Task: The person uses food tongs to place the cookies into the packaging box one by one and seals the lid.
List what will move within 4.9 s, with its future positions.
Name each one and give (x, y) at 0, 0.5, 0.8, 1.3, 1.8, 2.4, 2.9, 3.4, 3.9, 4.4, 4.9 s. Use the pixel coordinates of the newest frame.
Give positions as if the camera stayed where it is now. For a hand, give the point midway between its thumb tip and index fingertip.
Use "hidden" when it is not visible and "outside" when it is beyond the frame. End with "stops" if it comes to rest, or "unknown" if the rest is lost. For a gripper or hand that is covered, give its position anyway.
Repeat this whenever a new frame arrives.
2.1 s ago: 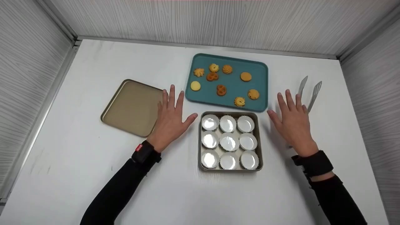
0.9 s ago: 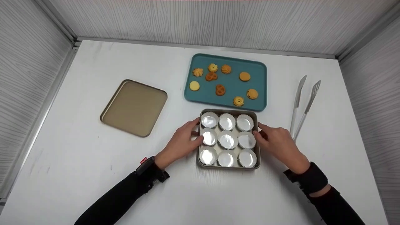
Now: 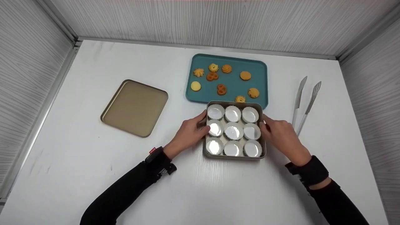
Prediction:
metal food tongs: (302, 111) (302, 111) (302, 111) (302, 111) (303, 110) (303, 111) (299, 106) (287, 104) (280, 102) (279, 100) (276, 101)
yellow ring-shaped swirl cookie: (240, 99) (240, 99) (240, 99) (240, 99) (240, 99) (240, 99) (240, 99) (240, 99) (241, 96) (241, 91) (240, 91)
right hand: (258, 118) (260, 117) (259, 118) (293, 105) (300, 107) (303, 110) (295, 106) (282, 105) (274, 101) (272, 100) (269, 101)

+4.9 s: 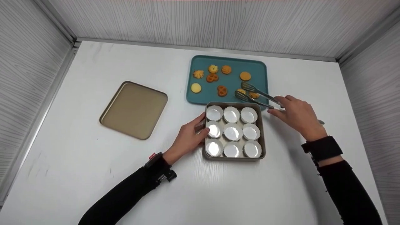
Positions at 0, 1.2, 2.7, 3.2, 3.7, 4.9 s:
metal food tongs: (277, 104) (265, 114) (254, 119) (270, 107) (285, 105) (288, 111)
yellow ring-shaped swirl cookie: (241, 93) (225, 100) (214, 116) stops
right hand: (269, 103) (260, 113) (247, 118) (263, 105) (280, 101) (282, 107)

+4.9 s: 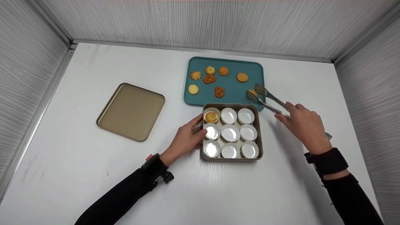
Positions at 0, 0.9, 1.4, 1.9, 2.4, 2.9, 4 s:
metal food tongs: (285, 111) (283, 113) (282, 113) (285, 113) (290, 117) (282, 121) (271, 128)
chocolate chip cookie: (252, 94) (252, 94) (254, 94) (255, 94) (256, 93) (243, 101) (230, 114)
right hand: (279, 108) (276, 111) (274, 111) (278, 112) (282, 115) (276, 121) (263, 125)

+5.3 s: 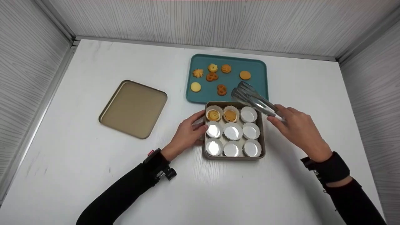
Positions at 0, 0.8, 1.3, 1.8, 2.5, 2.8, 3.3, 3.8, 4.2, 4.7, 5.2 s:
metal food tongs: (275, 112) (264, 85) (257, 80) (256, 79) (260, 82) (265, 87) (274, 96) (290, 110) (295, 119) (297, 125) (294, 125)
golden-brown ridged cookie: (226, 69) (226, 69) (226, 69) (226, 68) (230, 67) (234, 69) (243, 76) (249, 91) (249, 104) (250, 111) (250, 113)
right hand: (268, 111) (259, 83) (252, 78) (250, 78) (253, 80) (257, 83) (268, 95) (282, 109) (287, 120) stops

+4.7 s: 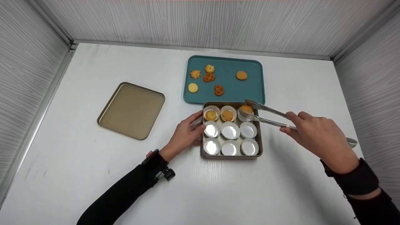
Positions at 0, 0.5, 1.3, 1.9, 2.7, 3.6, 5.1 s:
metal food tongs: (292, 123) (290, 123) (286, 122) (289, 118) (278, 96) (270, 91) (271, 92)
right hand: (284, 122) (283, 121) (278, 120) (279, 116) (272, 93) (265, 90) (265, 91)

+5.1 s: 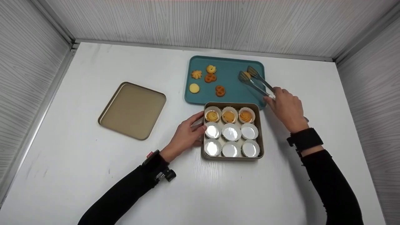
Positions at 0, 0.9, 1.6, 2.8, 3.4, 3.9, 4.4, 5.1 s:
metal food tongs: (273, 94) (277, 101) (272, 119) (256, 132) (255, 131) (260, 118) (261, 87) (246, 75)
plain round golden cookie: (246, 76) (245, 77) (233, 97) (213, 129) stops
right hand: (267, 92) (270, 99) (266, 117) (248, 132) (247, 131) (255, 116) (255, 84) (242, 78)

